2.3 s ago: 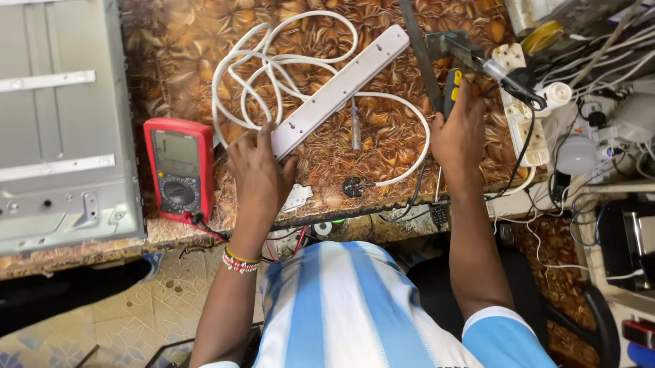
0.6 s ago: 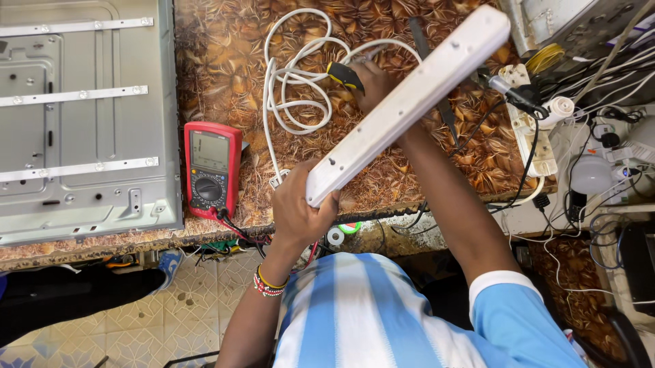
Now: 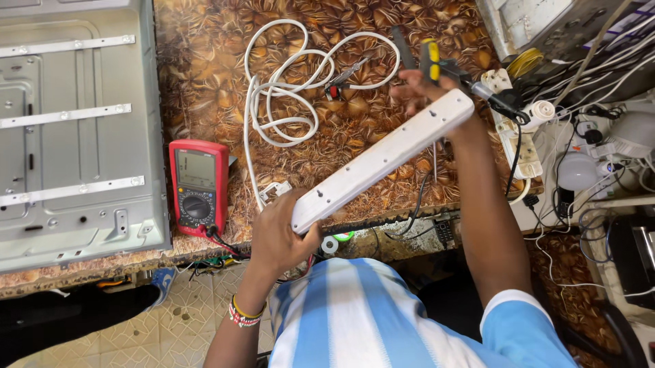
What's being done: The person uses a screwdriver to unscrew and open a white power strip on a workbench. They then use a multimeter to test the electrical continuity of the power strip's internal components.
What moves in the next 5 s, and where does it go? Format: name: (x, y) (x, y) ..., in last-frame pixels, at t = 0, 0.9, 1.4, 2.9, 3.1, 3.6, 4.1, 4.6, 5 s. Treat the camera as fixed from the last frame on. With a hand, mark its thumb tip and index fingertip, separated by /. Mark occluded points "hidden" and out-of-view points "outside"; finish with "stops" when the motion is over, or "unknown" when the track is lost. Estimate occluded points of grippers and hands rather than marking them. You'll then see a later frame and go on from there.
white power strip with cord: (383, 160) (402, 170) (376, 184) (356, 176) (355, 177) (357, 175) (352, 176) (350, 175) (358, 175)
yellow and black screwdriver: (432, 82) (503, 178) (462, 200) (457, 224) (474, 219) (535, 139) (412, 129) (525, 131) (520, 117)
white plug cover: hidden (300, 212) (280, 207) stops
open white plug base: (274, 192) (273, 193) (257, 190) (250, 196) stops
left hand: (314, 223)/(310, 196) (324, 216)/(274, 200) (304, 208)/(245, 195) (350, 190)/(349, 158) (352, 190)/(349, 159) (366, 185)/(351, 163) (364, 188)/(348, 163) (362, 187)/(344, 164) (370, 188)/(353, 166)
right hand: (413, 84)/(400, 76) (484, 160)/(489, 147) (446, 187)/(456, 173) (453, 230)/(460, 233) (453, 217)/(471, 214) (604, 136)/(539, 117) (449, 117)/(406, 119) (570, 134)/(523, 121) (538, 107)/(515, 120)

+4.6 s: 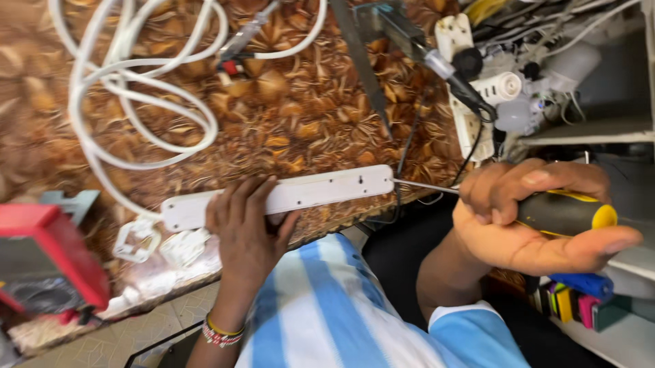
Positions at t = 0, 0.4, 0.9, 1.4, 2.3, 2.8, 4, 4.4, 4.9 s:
white power strip with cord: (281, 195) (293, 192) (299, 194) (303, 208) (301, 198) (297, 195) (301, 202) stops
yellow and black screwdriver: (532, 206) (526, 183) (528, 193) (531, 219) (483, 203) (479, 177) (517, 171) (519, 184) (448, 195)
left hand: (300, 209)/(272, 182) (311, 206)/(284, 180) (315, 212)/(285, 182) (426, 211)/(442, 171) (414, 201)/(404, 180) (551, 256)/(541, 185) (384, 204)/(389, 158) (350, 175)/(368, 172) (393, 197)/(394, 189)
right hand: (612, 245)/(526, 179) (569, 196)/(511, 168) (616, 221)/(578, 174) (647, 228)/(551, 200) (434, 191)/(418, 189) (428, 184)/(432, 171) (457, 184)/(438, 174) (451, 198)/(428, 190) (415, 213)/(407, 182)

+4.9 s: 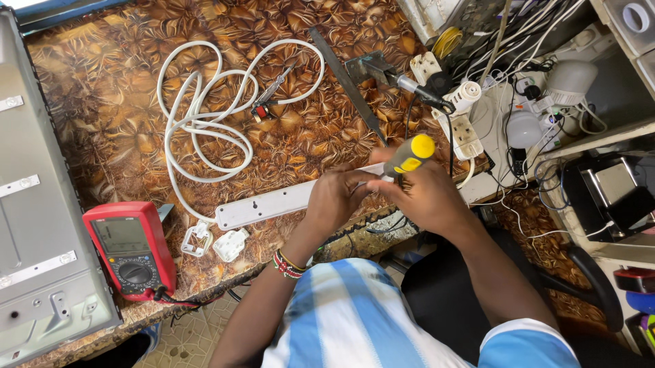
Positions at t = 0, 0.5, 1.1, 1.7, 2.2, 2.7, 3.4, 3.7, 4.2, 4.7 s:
yellow and black screwdriver: (402, 162) (402, 155) (399, 158) (414, 164) (417, 164) (404, 167) (419, 163) (395, 163) (407, 159) (421, 153)
left hand: (376, 184)/(378, 179) (379, 187)/(378, 179) (372, 184)/(382, 174) (381, 182)/(394, 164) (379, 177)/(397, 178) (382, 187)/(376, 189) (382, 183)/(394, 179) (382, 184)/(379, 177) (368, 189)/(366, 180) (345, 190)/(349, 182)
right hand: (380, 178)/(372, 158) (403, 145)/(381, 158) (430, 158)/(418, 133) (456, 138)/(403, 162) (445, 128)/(409, 146) (423, 159)/(400, 150) (480, 129)/(411, 152) (377, 185)/(380, 161) (379, 171)/(376, 184) (390, 176)/(379, 171)

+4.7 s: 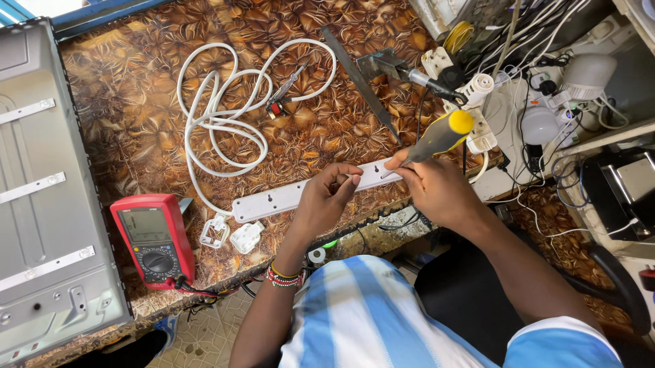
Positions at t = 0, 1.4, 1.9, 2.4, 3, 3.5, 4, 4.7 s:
yellow and black screwdriver: (432, 142) (376, 133) (369, 113) (365, 139) (369, 138) (357, 145) (374, 143) (372, 152)
left hand: (356, 180)/(360, 173) (357, 169)/(360, 160) (355, 167)/(360, 158) (354, 172)/(358, 161) (357, 169)/(364, 160) (346, 166)/(350, 185) (359, 168)/(365, 167) (365, 174)/(355, 184)
right hand: (401, 166)/(390, 161) (367, 161)/(377, 92) (360, 100)/(361, 79) (383, 121)/(347, 122) (379, 127)/(369, 114) (373, 140)/(356, 129) (387, 128)/(378, 121) (406, 116)/(362, 136)

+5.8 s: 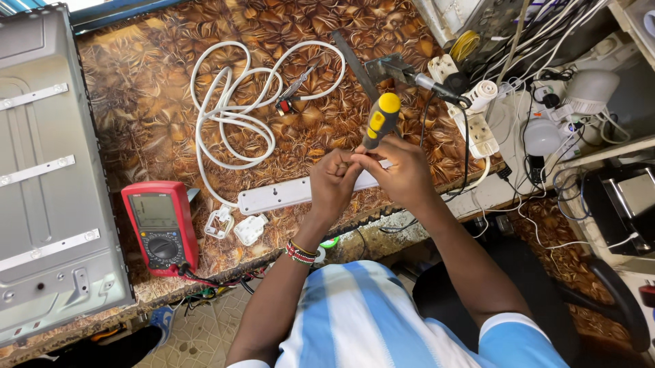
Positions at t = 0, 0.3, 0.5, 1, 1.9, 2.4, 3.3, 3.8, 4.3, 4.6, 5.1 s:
white power strip with cord: (322, 188) (323, 188) (321, 187) (321, 187) (318, 188) (319, 186) (319, 186) (312, 185) stops
yellow and black screwdriver: (379, 124) (382, 126) (386, 139) (409, 117) (345, 155) (335, 145) (337, 151) (334, 159) (328, 155) (341, 161) (334, 163)
left hand: (361, 160)/(360, 161) (361, 175)/(345, 166) (344, 189)/(336, 190) (321, 201)/(326, 187) (332, 193)/(326, 172) (340, 183)/(334, 180) (343, 174)/(330, 178) (325, 185)/(339, 170) (324, 182)/(339, 170) (324, 184)/(339, 173) (328, 185)/(335, 179)
right hand: (356, 157)/(356, 149) (365, 157)/(352, 153) (361, 160)/(352, 155) (363, 157)/(353, 148) (330, 180)/(328, 174) (328, 146)/(341, 123) (341, 134)/(315, 138) (357, 133)/(319, 138) (345, 141)/(330, 129) (368, 124)/(327, 144) (355, 154)/(329, 143)

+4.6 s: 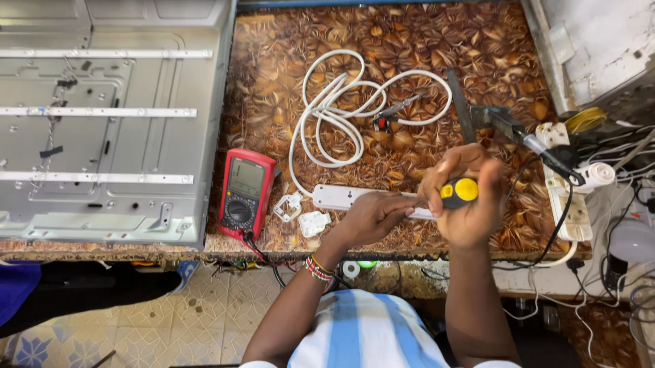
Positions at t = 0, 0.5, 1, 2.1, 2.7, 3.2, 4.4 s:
yellow and black screwdriver: (454, 194) (451, 194) (453, 181) (450, 190) (459, 189) (482, 170) (394, 173)
left hand: (408, 207)/(427, 202) (414, 210)/(422, 206) (415, 208)/(417, 202) (417, 209)/(411, 205) (361, 205)/(370, 211) (386, 205)/(405, 230) (379, 193)/(379, 187)
right hand: (500, 170)/(444, 174) (480, 194)/(449, 174) (497, 179)/(453, 161) (418, 202)/(419, 193) (416, 202)/(416, 193) (415, 202)/(411, 193) (400, 179)/(404, 139)

